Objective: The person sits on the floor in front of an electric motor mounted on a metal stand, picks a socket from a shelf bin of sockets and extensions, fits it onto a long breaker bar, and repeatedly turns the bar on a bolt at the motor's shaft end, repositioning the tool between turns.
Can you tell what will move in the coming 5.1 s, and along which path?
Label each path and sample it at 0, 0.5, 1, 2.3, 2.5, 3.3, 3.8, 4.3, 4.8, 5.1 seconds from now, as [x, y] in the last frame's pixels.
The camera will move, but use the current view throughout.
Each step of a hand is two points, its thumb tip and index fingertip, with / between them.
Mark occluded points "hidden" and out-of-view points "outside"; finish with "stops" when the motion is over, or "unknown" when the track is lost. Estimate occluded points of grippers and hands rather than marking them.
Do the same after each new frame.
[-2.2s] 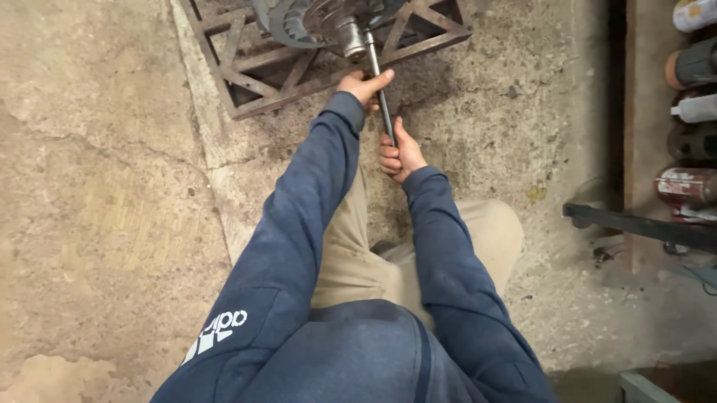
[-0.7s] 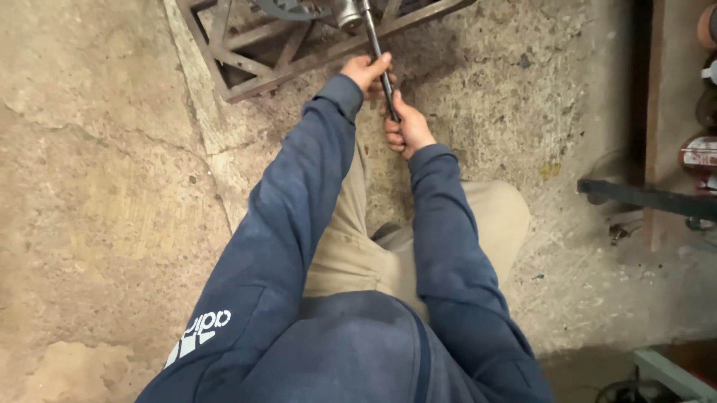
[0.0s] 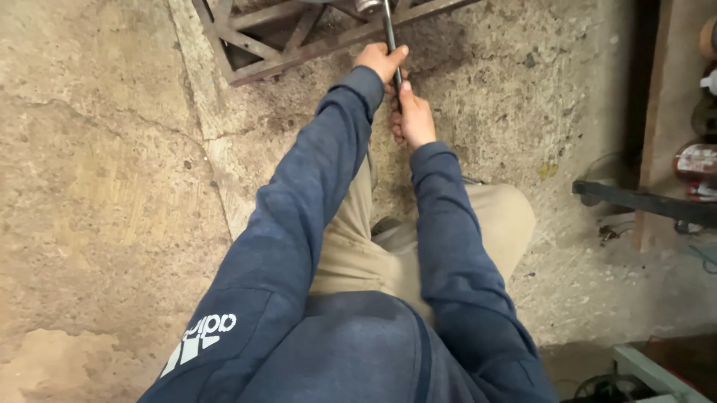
long steel extension bar with socket: [394, 56] [399, 52] [374, 114] [356, 75] [352, 82] [348, 79] [346, 70] [357, 74] [360, 78] [353, 70]
left hand: [405, 49]/[399, 61] [380, 37]/[378, 20] [355, 72]/[355, 65] [340, 30]/[323, 1] [335, 27]/outside [342, 36]/[346, 39] [350, 31]/[337, 45] [357, 37]/[358, 41] [354, 32]/[354, 33] [355, 30]/[352, 29]
right hand: [407, 84]/[391, 105] [407, 86]/[402, 111] [385, 135]/[396, 144] [366, 144]/[376, 123] [363, 143]/[374, 120] [366, 122]/[354, 131] [362, 117]/[355, 129] [362, 115]/[371, 119] [378, 114]/[363, 127] [374, 120]/[357, 138]

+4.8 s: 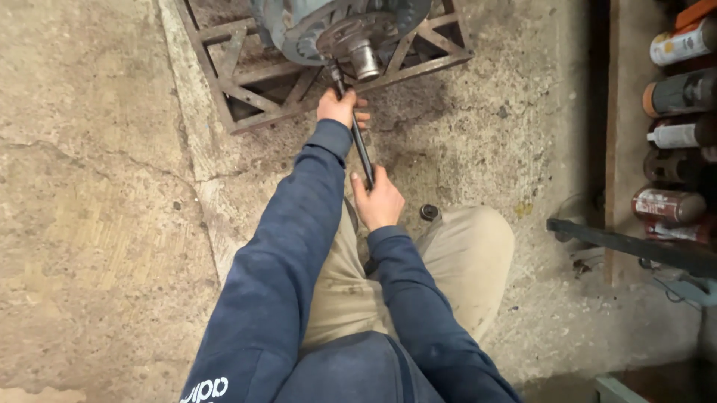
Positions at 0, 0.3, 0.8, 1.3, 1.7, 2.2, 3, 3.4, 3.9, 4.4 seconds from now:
long steel extension bar with socket: [355, 130] [350, 123] [343, 121] [349, 120] [360, 126] [351, 120] [351, 122] [350, 122] [347, 122] [354, 127]
left hand: [350, 89]/[350, 90] [351, 88]/[348, 87] [345, 89]/[348, 90] [349, 134]/[367, 131] [365, 136]/[370, 140] [360, 138]/[360, 141] [351, 139]/[358, 138] [352, 135]/[364, 127] [357, 136]/[356, 139] [359, 126]/[361, 126]
right hand: [373, 163]/[358, 175] [369, 169]/[353, 185] [359, 164]/[355, 184] [352, 162]/[365, 159] [377, 151]/[367, 167] [346, 176]/[364, 163] [354, 173]/[369, 173] [370, 163]/[359, 180] [356, 167]/[364, 174] [359, 159]/[366, 165]

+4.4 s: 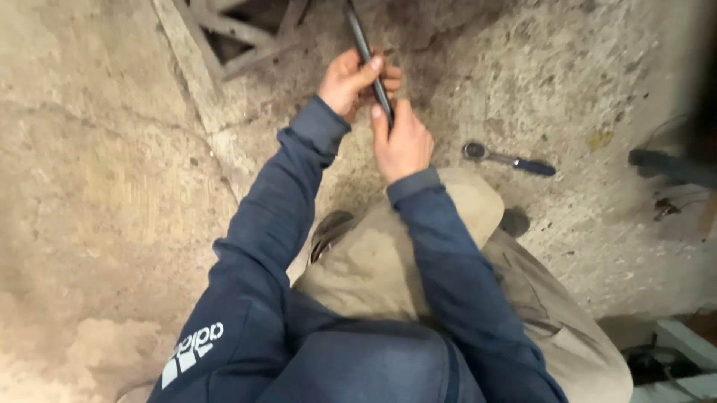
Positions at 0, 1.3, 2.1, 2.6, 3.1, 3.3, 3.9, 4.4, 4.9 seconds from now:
long steel extension bar with socket: [369, 62] [359, 53] [354, 47] [351, 53] [361, 60] [355, 65] [348, 50] [351, 56] [359, 54]
left hand: [376, 59]/[379, 56] [361, 44]/[384, 49] [354, 45]/[379, 46] [346, 42]/[371, 39] [346, 75]/[368, 43] [361, 92]/[380, 75] [342, 99]/[344, 82] [364, 102]/[358, 82] [352, 98]/[370, 83]
right hand: [376, 108]/[387, 112] [385, 88]/[379, 118] [371, 98]/[374, 103] [370, 92]/[361, 112] [371, 88]/[367, 113] [366, 101]/[361, 114] [349, 115]/[371, 118] [364, 117]/[369, 126] [372, 104]/[371, 127]

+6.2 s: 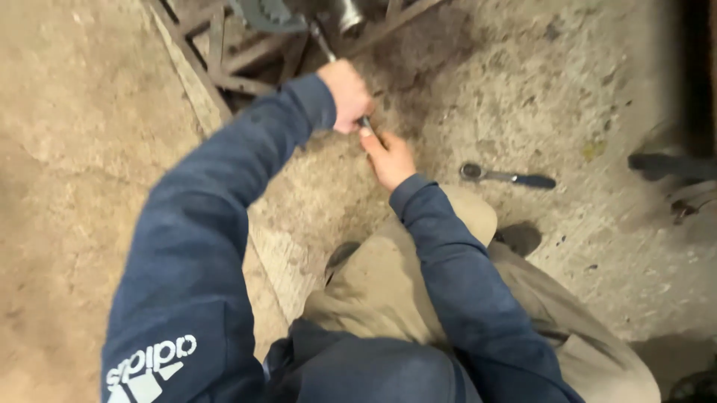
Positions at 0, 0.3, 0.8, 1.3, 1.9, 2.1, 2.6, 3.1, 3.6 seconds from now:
left hand: [355, 125]/[353, 111] [343, 138]/[342, 117] [361, 130]/[358, 115] [356, 139]/[351, 119] [347, 120]/[344, 104] [344, 127]/[341, 110] [361, 123]/[360, 108] [341, 130]/[335, 111] [360, 119]/[358, 101]
right hand: [366, 132]/[365, 150] [351, 141]/[367, 147] [361, 140]/[372, 150] [364, 136]/[373, 136] [371, 121]/[360, 149] [358, 129]/[370, 129] [368, 118]/[360, 144] [362, 130]/[371, 140] [372, 116]/[363, 142]

